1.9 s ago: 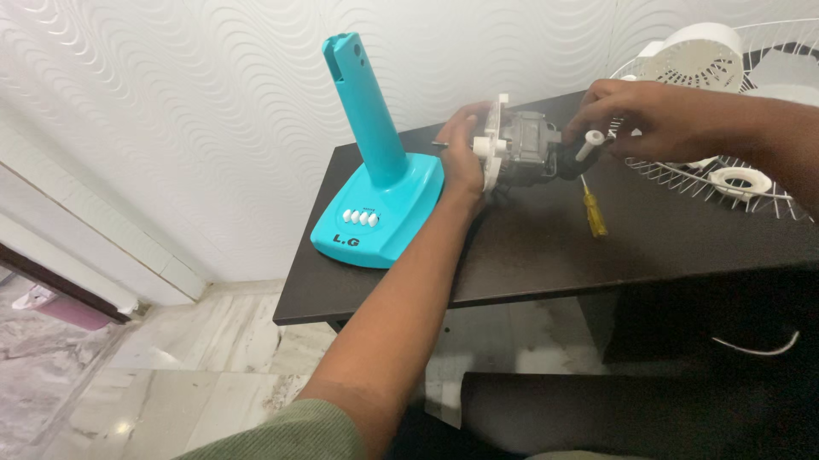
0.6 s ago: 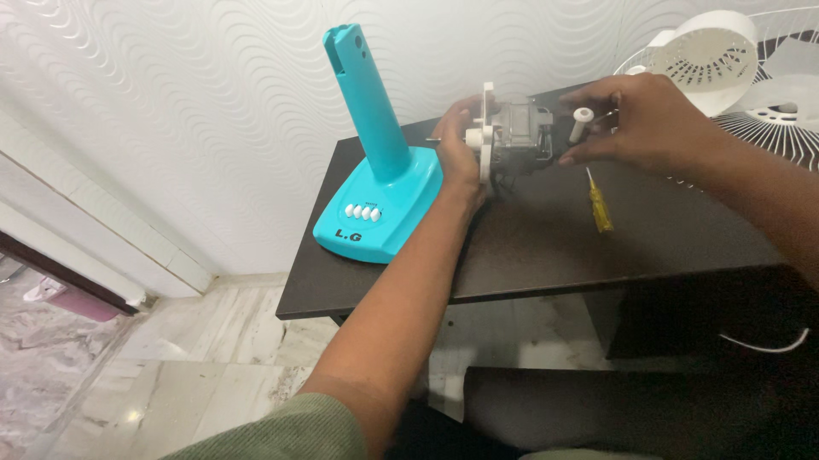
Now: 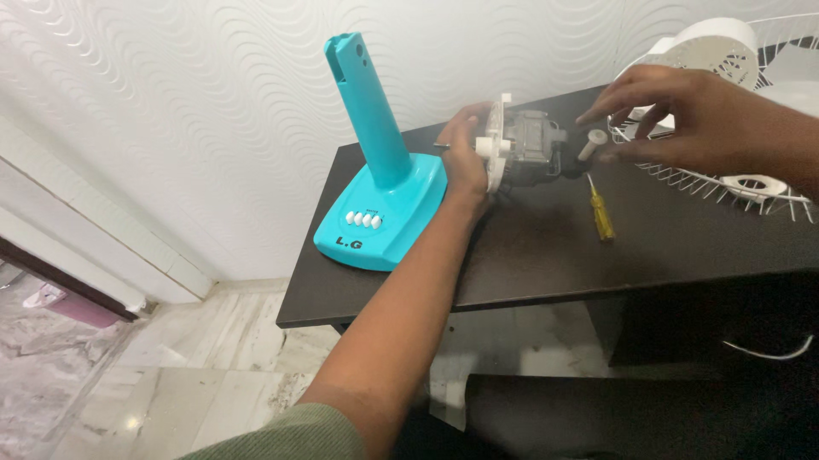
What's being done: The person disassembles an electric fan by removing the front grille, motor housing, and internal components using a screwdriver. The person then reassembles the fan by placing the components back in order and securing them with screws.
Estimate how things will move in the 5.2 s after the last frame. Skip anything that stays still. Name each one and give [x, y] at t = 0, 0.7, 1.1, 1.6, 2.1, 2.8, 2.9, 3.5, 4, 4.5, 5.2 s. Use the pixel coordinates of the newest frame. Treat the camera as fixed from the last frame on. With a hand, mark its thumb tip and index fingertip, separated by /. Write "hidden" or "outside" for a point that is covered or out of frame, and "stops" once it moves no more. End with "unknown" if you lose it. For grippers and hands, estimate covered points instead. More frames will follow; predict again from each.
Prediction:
fan motor with white front plate: [525, 146] [525, 151] [528, 149] [528, 148] [521, 141] [520, 140] [518, 139] [522, 148] [516, 150] [509, 153] [506, 144]
white plastic motor housing: [708, 54] [708, 54] [708, 54] [708, 54] [708, 54] [717, 42] [711, 43] [663, 78] [559, 163] [415, 167] [437, 198]
left hand: [472, 118]/[494, 110] [472, 118]/[495, 110] [473, 120]/[495, 112] [472, 117]/[494, 112] [458, 111]/[484, 108] [488, 99]/[483, 109] [490, 98]/[480, 108] [520, 172]/[492, 111] [455, 139]/[444, 109] [405, 191]/[337, 138] [446, 222]/[375, 163]
right hand: [608, 158]/[592, 127] [583, 162]/[609, 159] [591, 170]/[612, 148] [591, 163]/[612, 143] [617, 138]/[651, 68] [781, 49]/[810, 28] [771, 55]/[795, 36] [684, 92]/[695, 79] [577, 110]/[571, 91] [517, 202]/[474, 121] [491, 192]/[492, 114]

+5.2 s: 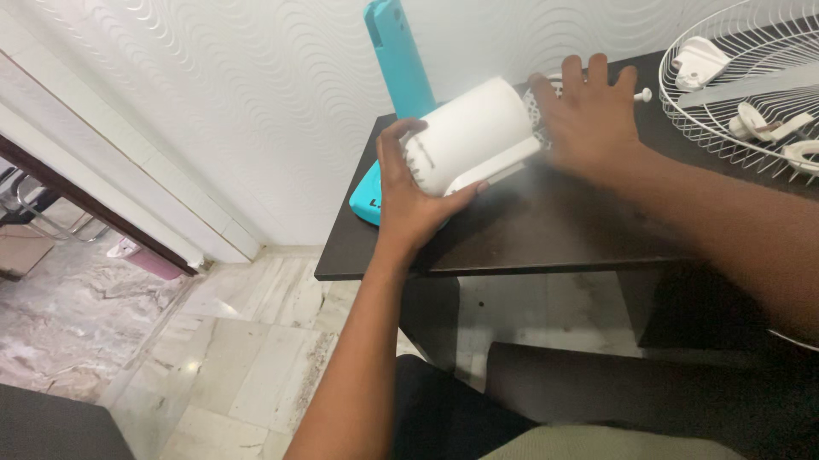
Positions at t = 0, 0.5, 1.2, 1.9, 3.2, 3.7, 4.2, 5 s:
fan motor with white front plate: [553, 112] [566, 117] [616, 93] [655, 78] [669, 61] [597, 114] [595, 132] [579, 76]
white plastic motor housing: [471, 138] [441, 142] [468, 142] [535, 154] [512, 59] outside [768, 57] outside
left hand: [482, 184]/[418, 123] [462, 184]/[385, 141] [496, 193]/[415, 148] [542, 220]/[480, 144] [551, 53]/[494, 4] outside outside [612, 103]/[564, 43]
right hand: [532, 163]/[540, 81] [546, 110]/[564, 77] outside/[630, 49] outside/[699, 37] outside/[716, 2] [671, 45]/[628, 74] [679, 57]/[628, 84] outside

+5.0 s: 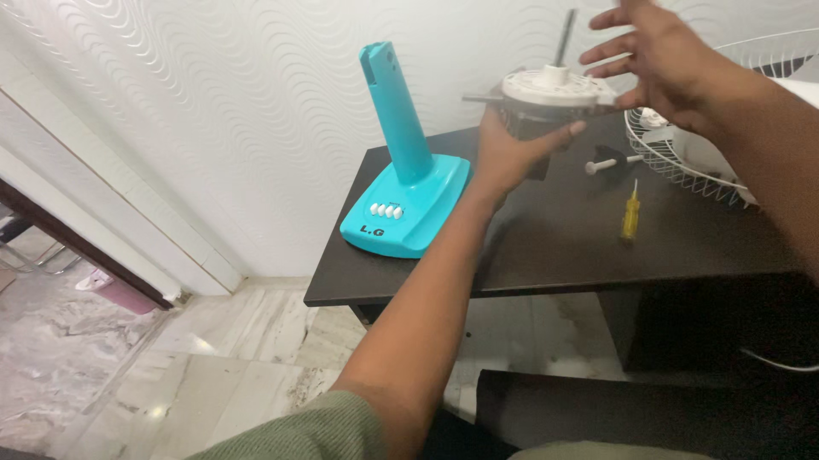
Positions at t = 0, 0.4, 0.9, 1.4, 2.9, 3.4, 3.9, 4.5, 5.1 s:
fan motor with white front plate: [548, 107] [526, 121] [507, 124] [507, 124] [540, 115] [544, 115] stops
white oscillation knob with black cap: [604, 164] [596, 165] [586, 167] [615, 128] [589, 140] [588, 142] [591, 143] [579, 147] [578, 138]
left hand: [578, 131]/[533, 78] [503, 106]/[539, 114] [474, 109]/[528, 110] [477, 107]/[523, 109] [504, 104]/[553, 115] [506, 104]/[556, 112] [513, 105]/[561, 121] [520, 107]/[532, 113] [528, 105]/[553, 111]
right hand: [613, 4]/[594, 34] [592, 185]/[586, 161] [580, 188]/[578, 160] [607, 128]/[603, 126] [575, 167]/[569, 144] [576, 168]/[568, 145] [573, 172]/[571, 147] [599, 127]/[593, 123] [594, 137]/[592, 125]

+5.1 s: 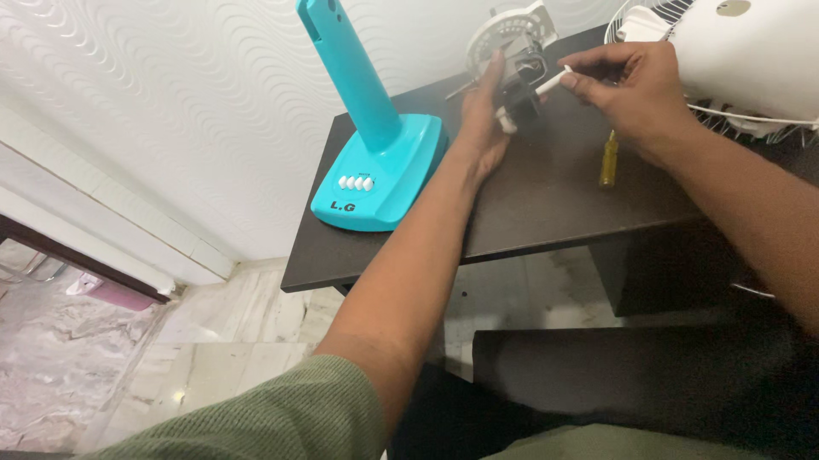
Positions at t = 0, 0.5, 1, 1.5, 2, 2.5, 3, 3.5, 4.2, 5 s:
fan motor with white front plate: [520, 64] [527, 61] [518, 61] [523, 63] [526, 62] [526, 63] [522, 63] [528, 66] [502, 62] [509, 57]
white oscillation knob with black cap: [549, 83] [551, 92] [546, 70] [550, 72] [550, 83] [549, 78] [548, 75] [551, 90] [517, 62] [531, 61]
left hand: [497, 53]/[526, 58] [504, 52]/[531, 62] [484, 55]/[529, 61] [490, 55]/[526, 58] [493, 55]/[531, 61] [491, 54]/[538, 62] [492, 54]/[537, 61] [507, 53]/[537, 63] [464, 56]/[520, 52] [469, 51]/[518, 50]
right hand: [570, 81]/[567, 69] [567, 86]/[573, 85] [544, 113]/[552, 95] [549, 116]/[555, 100] [546, 126]/[548, 98] [548, 118]/[542, 97] [569, 76]/[559, 54] [567, 80]/[572, 88] [548, 105]/[551, 90] [542, 114]/[545, 88]

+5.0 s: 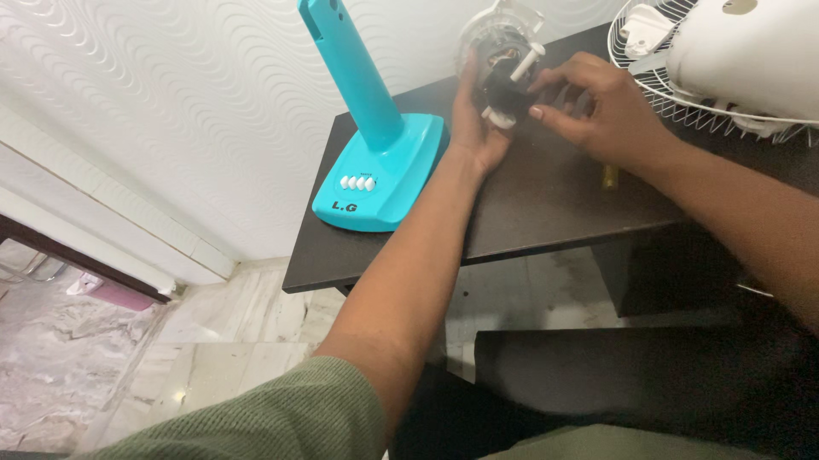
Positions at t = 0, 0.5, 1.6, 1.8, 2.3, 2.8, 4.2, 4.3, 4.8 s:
fan motor with white front plate: [503, 60] [501, 62] [504, 73] [517, 75] [514, 78] [512, 85] [528, 84] stops
white plastic motor housing: [746, 49] [746, 49] [648, 4] [650, 24] [658, 23] [655, 14] outside outside [617, 8]
white oscillation knob with black cap: [525, 64] [530, 66] [544, 105] [556, 117] [558, 110] [562, 113] [587, 96] stops
left hand: [463, 55]/[512, 53] [467, 55]/[515, 57] [508, 64]/[490, 85] [529, 69]/[499, 89] [520, 67]/[483, 72] [518, 73]/[477, 90] [500, 84]/[478, 106] [499, 85]/[476, 103] [498, 101]/[476, 132]
right hand: [537, 116]/[539, 91] [607, 40]/[627, 28] outside outside outside outside outside outside [644, 12]/outside

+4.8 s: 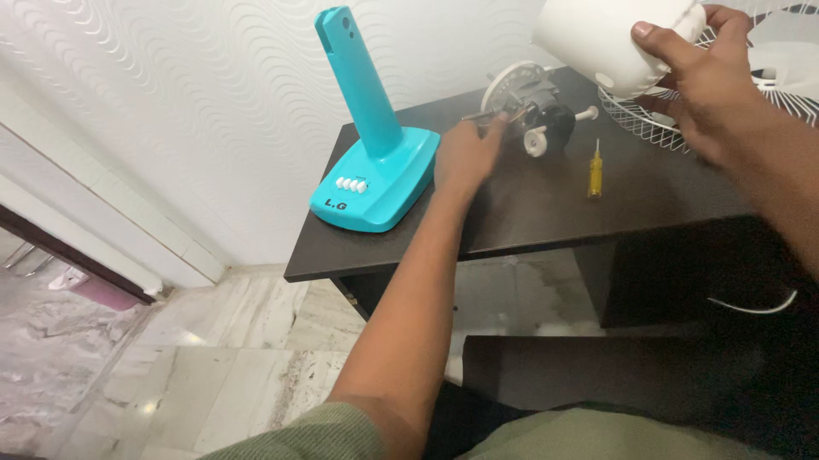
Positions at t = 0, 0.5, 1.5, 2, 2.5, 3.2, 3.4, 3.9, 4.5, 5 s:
fan motor with white front plate: [530, 105] [524, 108] [526, 103] [529, 96] [531, 99] [548, 83] [553, 90] [536, 95] [528, 96] [534, 91]
white plastic motor housing: [617, 38] [601, 44] [680, 30] [651, 58] [724, 76] stops
white oscillation knob with black cap: [584, 115] [579, 110] [579, 88] [576, 88] [573, 79] [600, 51] [607, 44] [571, 45] [556, 47] hidden
left hand: [503, 115]/[480, 144] [493, 126]/[473, 134] [499, 145]/[488, 135] [510, 82]/[463, 82] [520, 94]/[489, 98] [523, 95]/[464, 75] [547, 105]/[532, 71] [547, 104]/[511, 78] [548, 98]/[508, 77] [545, 104]/[507, 76]
right hand: [640, 43]/[700, 11] [622, 46]/[675, 18] [686, 34]/[720, 30] [614, 94]/[652, 63] [557, 121]/[581, 94] [589, 101]/[605, 68] [603, 97]/[613, 64] [569, 136]/[577, 59] [562, 144]/[583, 52] [526, 146]/[554, 86]

